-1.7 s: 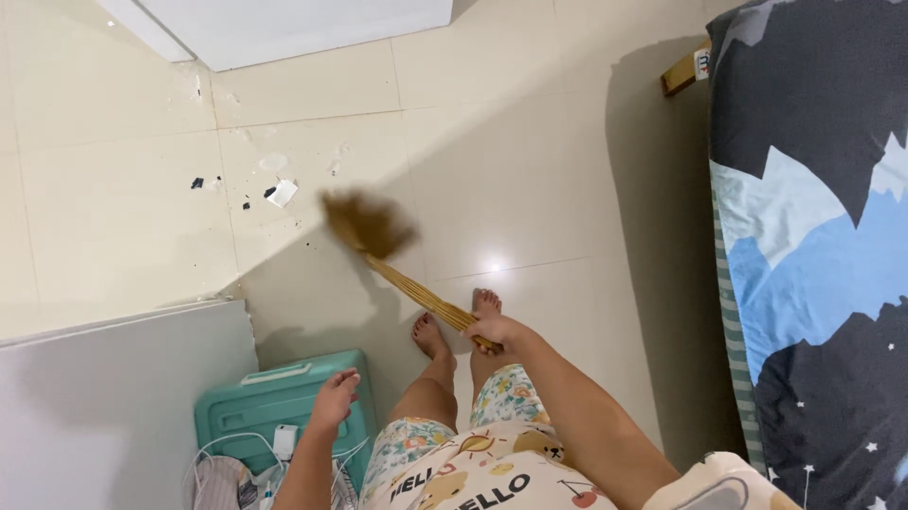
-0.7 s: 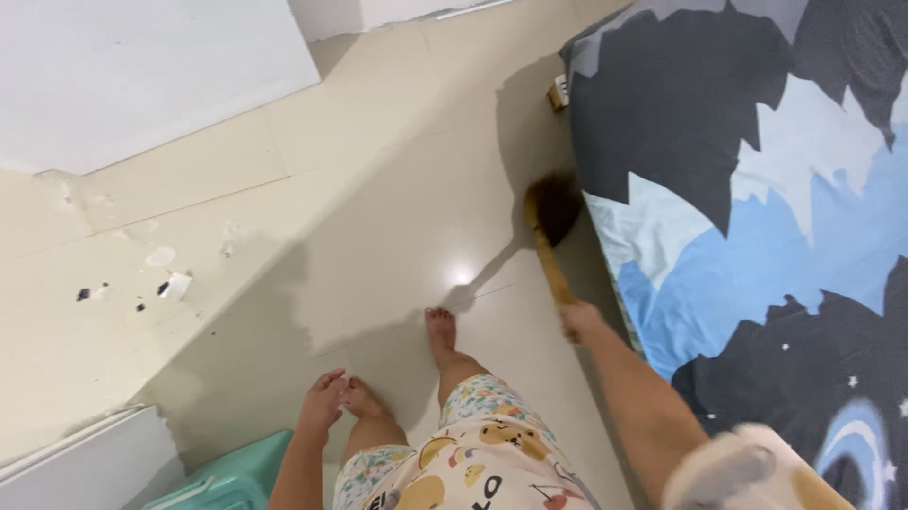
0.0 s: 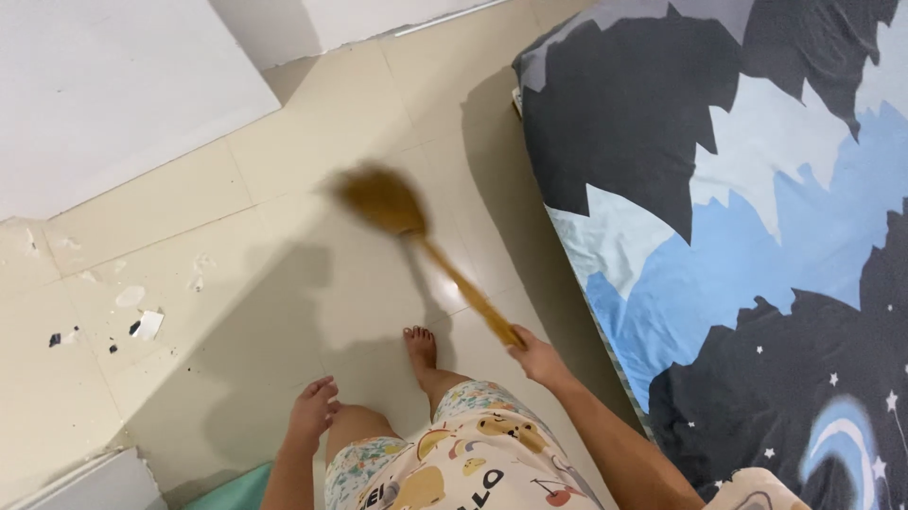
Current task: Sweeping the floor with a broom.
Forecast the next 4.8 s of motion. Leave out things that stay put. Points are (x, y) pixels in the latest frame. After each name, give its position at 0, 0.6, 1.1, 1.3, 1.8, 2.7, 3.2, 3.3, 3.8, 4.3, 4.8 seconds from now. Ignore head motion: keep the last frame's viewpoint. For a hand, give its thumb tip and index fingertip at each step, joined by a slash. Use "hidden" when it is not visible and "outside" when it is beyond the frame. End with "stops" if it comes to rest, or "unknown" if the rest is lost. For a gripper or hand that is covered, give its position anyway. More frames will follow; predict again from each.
straw broom: (428, 248) (560, 288) (450, 218) (370, 264) (427, 166) (171, 210) (327, 90) (323, 100) (137, 156) outside (174, 134)
left hand: (333, 385)/(334, 377) (311, 373)/(311, 368) (315, 389)/(315, 384) (315, 378)/(316, 372) (288, 383)/(290, 380) (180, 346)/(190, 345) (157, 313)/(167, 312) (155, 309)/(166, 309) (150, 290)/(165, 293) (147, 292)/(163, 297) (165, 283)/(179, 288)
right hand: (509, 347)/(514, 325) (557, 294)/(549, 304) (488, 273)/(484, 270) (435, 291)/(433, 294) (488, 220)/(492, 213) (280, 237)/(283, 222) (362, 121)/(370, 134) (352, 129)/(356, 137) (234, 138)/(237, 142) outside (206, 135)/(218, 138)

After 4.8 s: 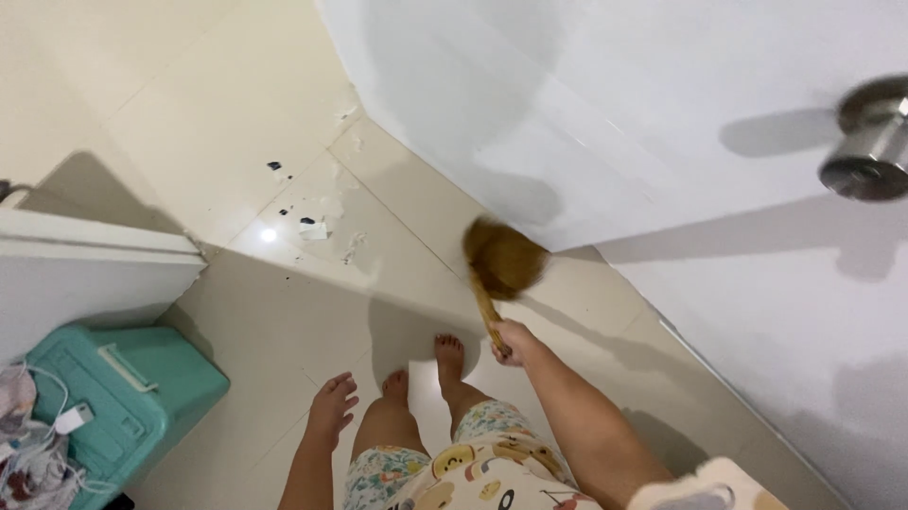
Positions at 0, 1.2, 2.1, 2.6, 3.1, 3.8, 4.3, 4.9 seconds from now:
straw broom: (481, 290) (260, 235) (279, 170) (260, 152) (262, 167) (247, 190) (283, 268) (125, 183)
left hand: (350, 379)/(351, 373) (180, 380)/(190, 378) (168, 380)/(183, 378) (181, 380)/(194, 378) (186, 393)/(197, 391) (191, 384)/(203, 382) (185, 391)/(198, 388) (174, 412)/(187, 408)
right hand: (492, 321)/(494, 328) (289, 245)/(285, 257) (312, 187)/(312, 197) (302, 213)/(315, 200) (330, 214)/(338, 210) (306, 221)/(310, 223) (291, 304)/(296, 305) (194, 210)/(204, 211)

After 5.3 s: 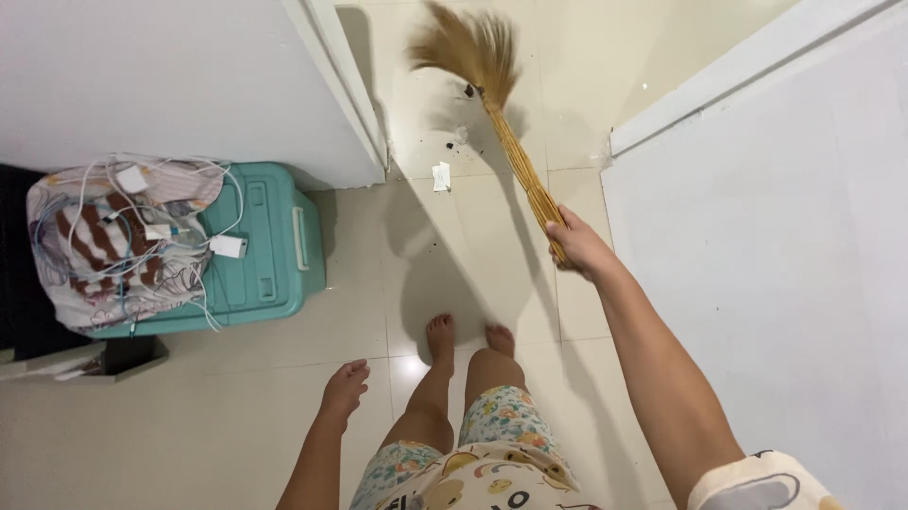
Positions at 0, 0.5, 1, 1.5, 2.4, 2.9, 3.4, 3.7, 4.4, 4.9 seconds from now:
straw broom: (508, 137) (404, 305) (468, 288) (484, 182) (438, 339) (493, 194) (468, 309) (512, 284) (481, 160) (450, 312)
left hand: (368, 367)/(367, 363) (413, 400)/(409, 393) (448, 435)/(443, 428) (447, 412)/(441, 407) (449, 448)/(441, 442) (448, 445)/(441, 438) (448, 431)/(441, 424) stops
right hand: (547, 224)/(547, 208) (531, 372)/(513, 361) (529, 277)/(526, 287) (561, 224)/(560, 209) (502, 344)/(501, 343) (547, 244)/(548, 223) (580, 335)/(566, 319) (581, 289)/(582, 293) (570, 233)/(564, 213) (559, 353)/(545, 340)

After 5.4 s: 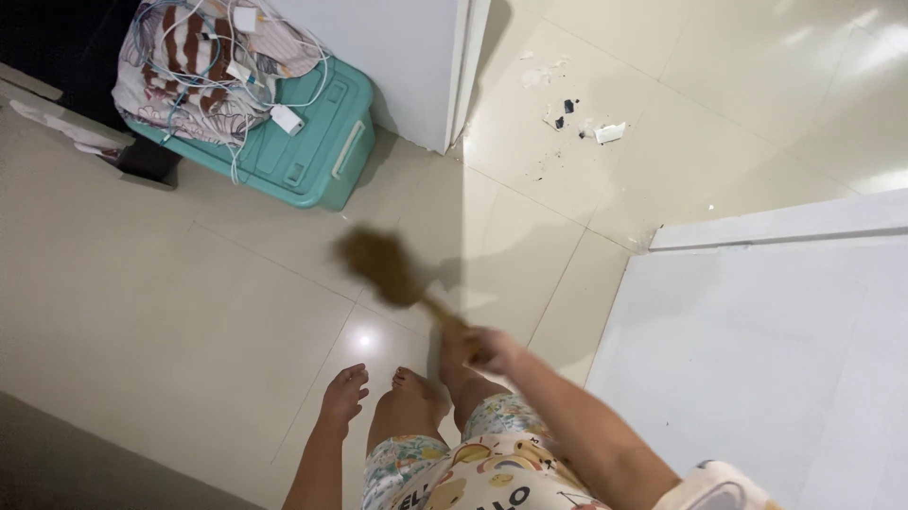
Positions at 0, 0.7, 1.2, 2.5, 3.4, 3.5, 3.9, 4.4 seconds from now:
straw broom: (418, 295) (378, 311) (453, 217) (449, 169) (429, 121) (432, 119) (447, 66) (452, 20)
left hand: (367, 372)/(363, 366) (361, 370)/(358, 366) (362, 360)/(363, 358) (308, 244)/(310, 244) (326, 190)/(329, 191) (325, 183)/(328, 185) (343, 149)/(345, 152) (355, 112)/(356, 117)
right hand: (468, 332)/(463, 334) (454, 365)/(448, 368) (489, 266)/(483, 268) (479, 218)/(467, 226) (464, 157)/(456, 167) (469, 159)/(460, 167) (495, 103)/(485, 113) (525, 50)/(520, 66)

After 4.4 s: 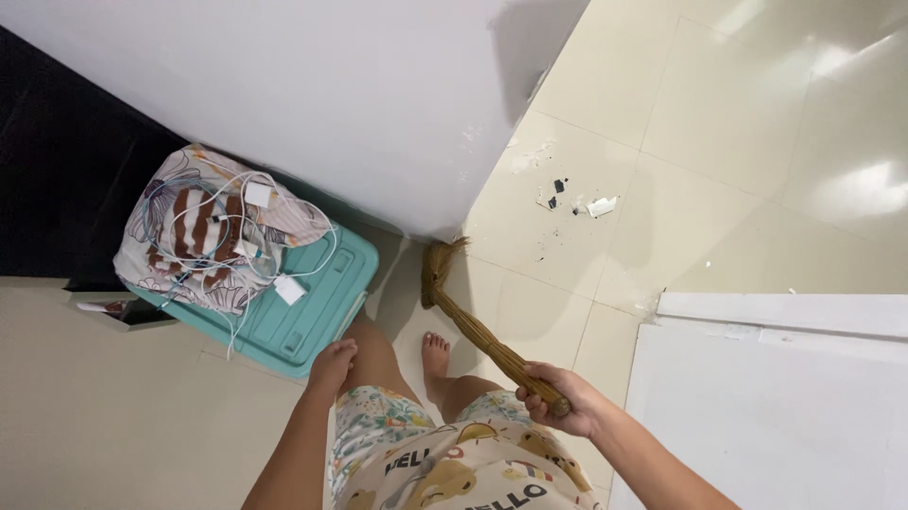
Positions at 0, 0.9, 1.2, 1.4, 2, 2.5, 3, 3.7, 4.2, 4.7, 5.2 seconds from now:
straw broom: (457, 315) (370, 198) (414, 220) (396, 194) (327, 176) (402, 205) (357, 197) (464, 238) (404, 231) (485, 251) (500, 379)
left hand: (354, 346)/(355, 342) (359, 341)/(359, 339) (362, 333)/(363, 333) (362, 322)/(363, 321) (353, 346)/(354, 349) (357, 324)/(358, 322) (364, 332)/(366, 330) (379, 329)/(379, 328) (374, 340)/(375, 337) (380, 333)/(380, 332) (314, 438)/(318, 432)
right hand: (528, 368)/(522, 374) (418, 204)/(416, 217) (482, 239)/(476, 240) (500, 239)/(491, 230) (379, 181)/(376, 193) (485, 230)/(477, 235) (430, 207)/(430, 222) (553, 263)/(541, 268) (463, 243)/(460, 256) (570, 264)/(570, 277) (582, 436)/(569, 439)

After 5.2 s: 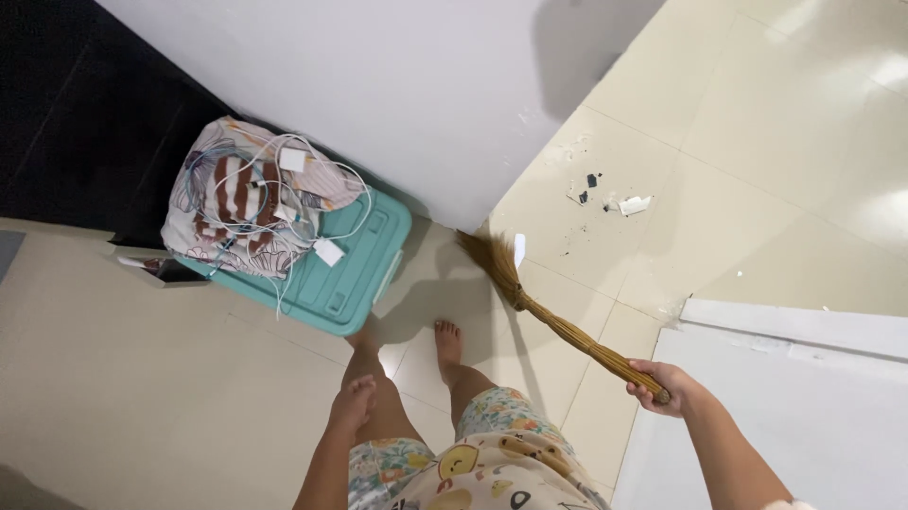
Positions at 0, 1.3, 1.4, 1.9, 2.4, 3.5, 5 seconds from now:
straw broom: (548, 317) (580, 313) (587, 295) (583, 330) (500, 472) outside outside
left hand: (374, 383)/(375, 378) (378, 371)/(379, 365) (376, 364)/(377, 357) (392, 331)/(393, 328) (418, 322)/(419, 316) (424, 321)/(424, 316) (478, 331)/(478, 324)
right hand: (635, 363)/(621, 367) (614, 381)/(608, 375) (613, 374)/(618, 358) (588, 487)/(600, 471) (494, 499)/(484, 499) outside outside

